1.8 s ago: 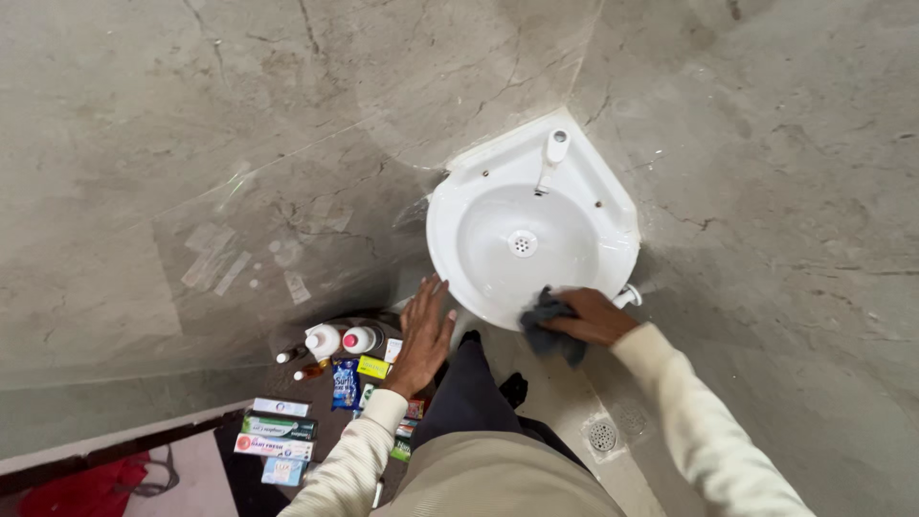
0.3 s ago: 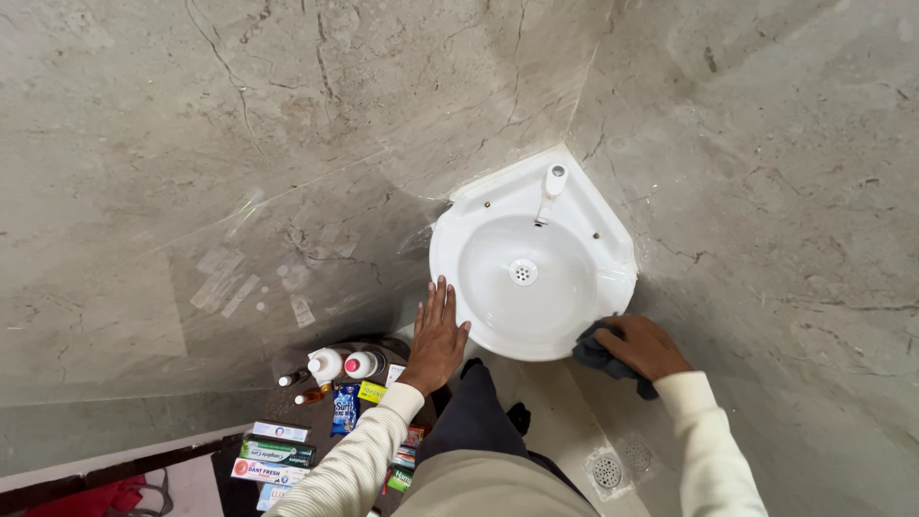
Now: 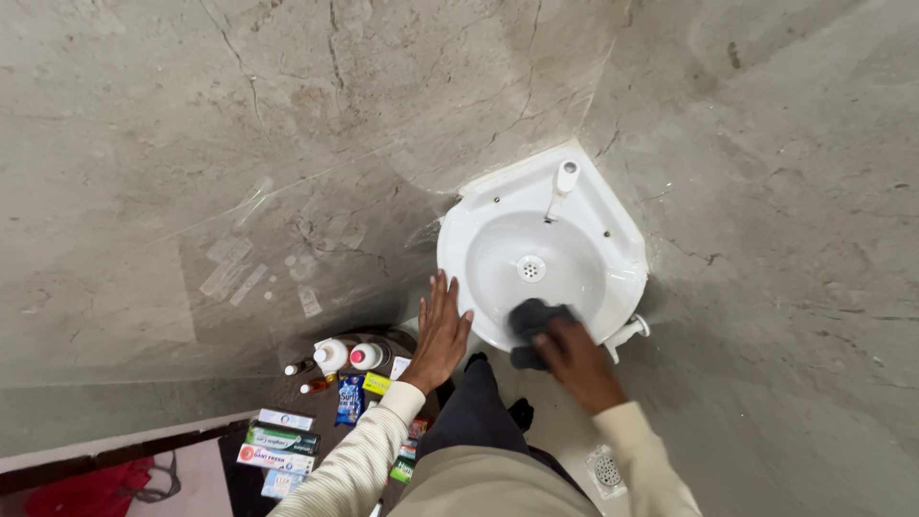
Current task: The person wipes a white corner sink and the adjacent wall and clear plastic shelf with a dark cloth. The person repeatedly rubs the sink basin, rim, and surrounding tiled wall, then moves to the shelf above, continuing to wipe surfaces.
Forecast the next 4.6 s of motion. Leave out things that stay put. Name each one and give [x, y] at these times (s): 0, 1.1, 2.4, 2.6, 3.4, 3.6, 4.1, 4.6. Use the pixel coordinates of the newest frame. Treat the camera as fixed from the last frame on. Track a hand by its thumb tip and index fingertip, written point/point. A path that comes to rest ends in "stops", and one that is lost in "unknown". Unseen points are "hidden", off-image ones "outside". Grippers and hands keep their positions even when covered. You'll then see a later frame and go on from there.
dark grey cloth: [537, 327] [463, 278] [473, 257] [475, 281] [591, 299] [591, 307] [612, 304] [627, 289]
left hand: [470, 313]/[453, 277] [466, 348]/[461, 281] [456, 316]/[478, 255] [467, 344]/[483, 279] [582, 352]/[589, 309] [572, 360]/[586, 324] [603, 323]/[616, 297] [623, 297]/[626, 284]
right hand: [544, 342]/[546, 323] [468, 329]/[462, 288] [460, 307]/[465, 277] [475, 330]/[475, 302] [595, 343]/[597, 315] [604, 353]/[604, 336] [634, 333]/[627, 300] [654, 305]/[650, 280]

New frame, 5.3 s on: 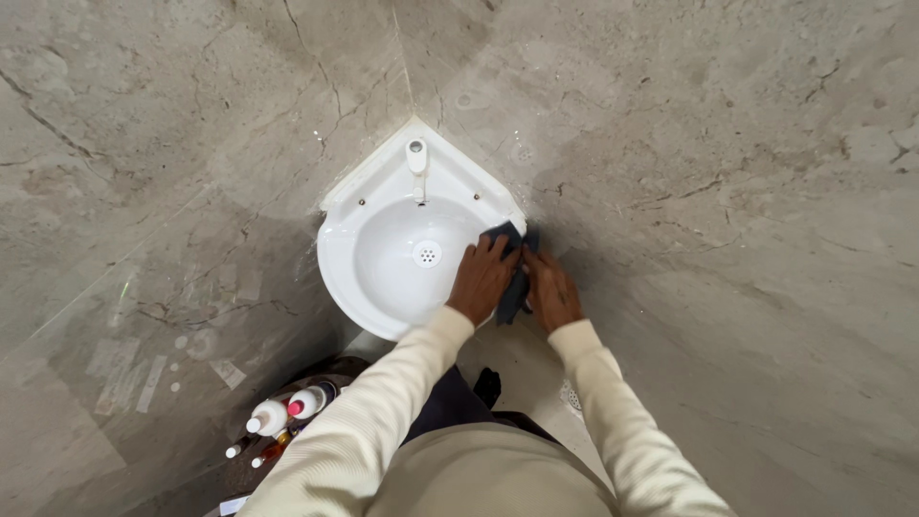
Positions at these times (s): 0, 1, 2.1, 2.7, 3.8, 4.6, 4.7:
dark grey cloth: [511, 264] [506, 286] [488, 289] [467, 289] [405, 296] [405, 294] [420, 305]
left hand: [503, 273]/[513, 248] [498, 296]/[509, 269] [478, 297]/[483, 265] [450, 297]/[453, 294] [383, 300]/[381, 267] [390, 304]/[359, 272] [390, 306]/[359, 272]
right hand: [533, 278]/[524, 247] [514, 302]/[519, 269] [500, 293]/[488, 266] [466, 279]/[469, 283] [396, 336]/[388, 297] [401, 321]/[398, 309] [415, 319]/[406, 308]

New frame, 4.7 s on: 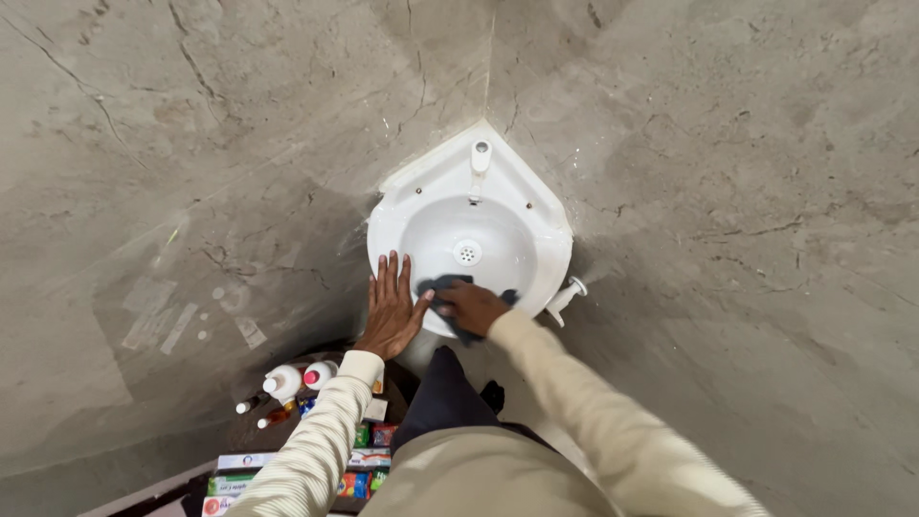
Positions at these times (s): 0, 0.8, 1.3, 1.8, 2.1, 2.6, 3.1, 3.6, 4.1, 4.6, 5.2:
dark grey cloth: [454, 299] [497, 277] [508, 255] [440, 235] [461, 299] [518, 212] [443, 300] [551, 277] [527, 285] [514, 290] [452, 298]
right hand: [447, 311]/[439, 299] [478, 298]/[478, 292] [508, 272]/[499, 258] [438, 234]/[449, 212] [467, 303]/[457, 288] [492, 228]/[491, 226] [439, 296]/[441, 278] [513, 288]/[504, 287] [513, 289]/[498, 287] [500, 290]/[489, 286] [459, 305]/[450, 291]

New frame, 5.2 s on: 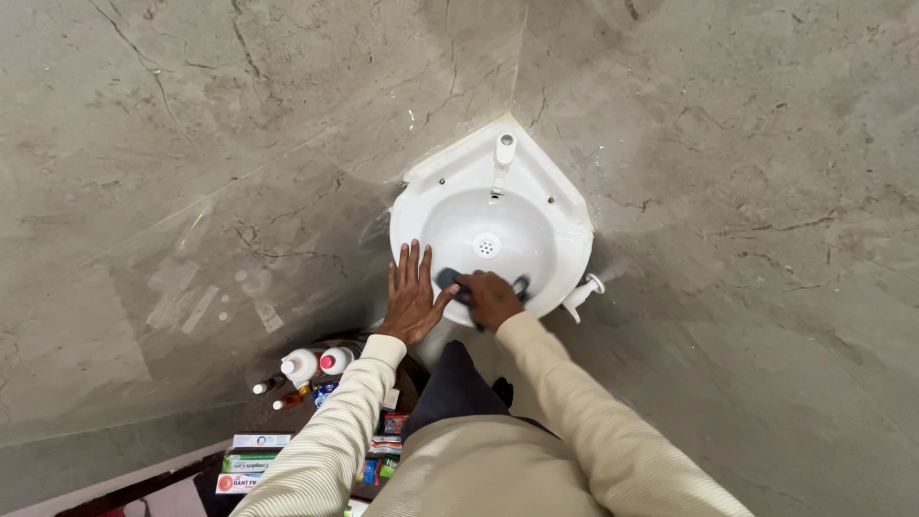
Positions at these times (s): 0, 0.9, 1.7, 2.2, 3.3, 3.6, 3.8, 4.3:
dark grey cloth: [467, 289] [532, 272] [475, 297] [474, 292] [465, 275] [460, 208] [440, 214] [451, 197]
left hand: [458, 287]/[427, 246] [457, 289]/[425, 248] [457, 289]/[428, 253] [442, 193]/[451, 194] [406, 229]/[407, 227] [424, 306]/[394, 284] [432, 307]/[409, 284] [434, 314]/[406, 286]
right hand: [473, 296]/[465, 281] [520, 280]/[518, 282] [477, 304]/[466, 290] [476, 300]/[463, 283] [471, 275]/[472, 259] [460, 209]/[470, 178] [439, 219]/[439, 189] [456, 213]/[444, 185]

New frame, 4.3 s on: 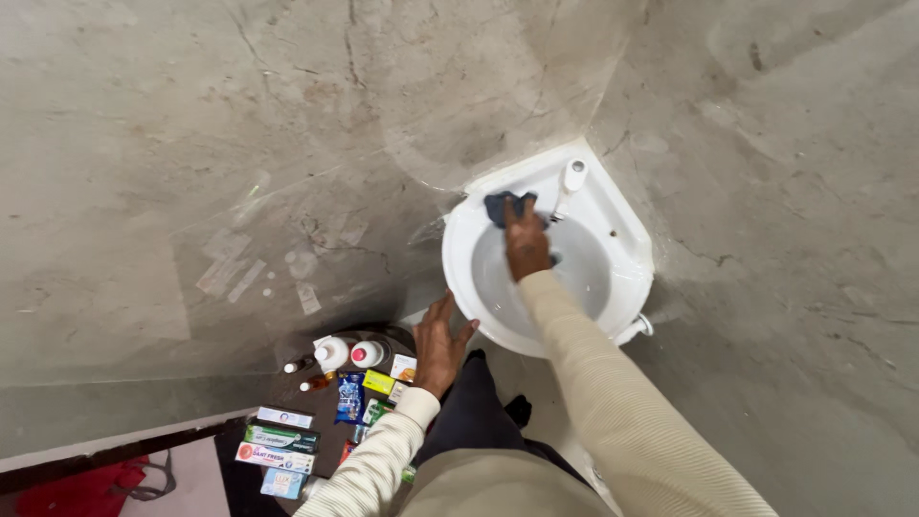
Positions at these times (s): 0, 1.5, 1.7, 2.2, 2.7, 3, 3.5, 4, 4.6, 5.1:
dark grey cloth: [510, 211] [493, 299] [513, 318] [493, 303] [483, 294] [552, 324] [524, 327] [461, 283] [469, 290] [513, 338]
left hand: [476, 328]/[451, 295] [473, 326]/[447, 290] [473, 325]/[445, 290] [475, 327]/[448, 293] [475, 325]/[450, 289] [475, 325]/[451, 290] [478, 325]/[455, 291] [455, 335]/[439, 294] [460, 333]/[453, 284] [488, 352]/[493, 315]
right hand: [512, 228]/[505, 198] [500, 315]/[487, 296] [527, 325]/[507, 314] [504, 315]/[494, 299] [497, 310]/[487, 289] [560, 337]/[536, 322] [535, 339]/[518, 322] [478, 299]/[465, 274] [478, 307]/[473, 279] [502, 359]/[497, 328]

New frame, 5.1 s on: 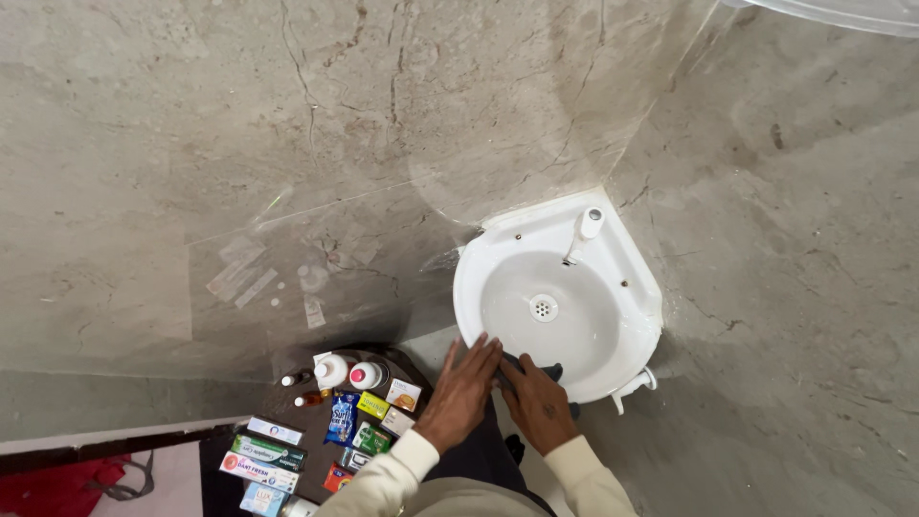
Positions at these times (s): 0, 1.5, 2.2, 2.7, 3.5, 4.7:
dark grey cloth: [517, 369] [490, 270] [505, 337] [521, 369] [535, 373] [527, 355]
left hand: [491, 381]/[499, 344] [470, 346]/[454, 325] [486, 283]/[496, 280] [475, 288]/[494, 290] [489, 307]/[494, 298] [532, 342]/[514, 295]
right hand: [504, 389]/[502, 358] [486, 273]/[489, 248] [508, 348]/[507, 319] [521, 387]/[519, 354] [534, 388]/[536, 356] [530, 354]/[525, 330]

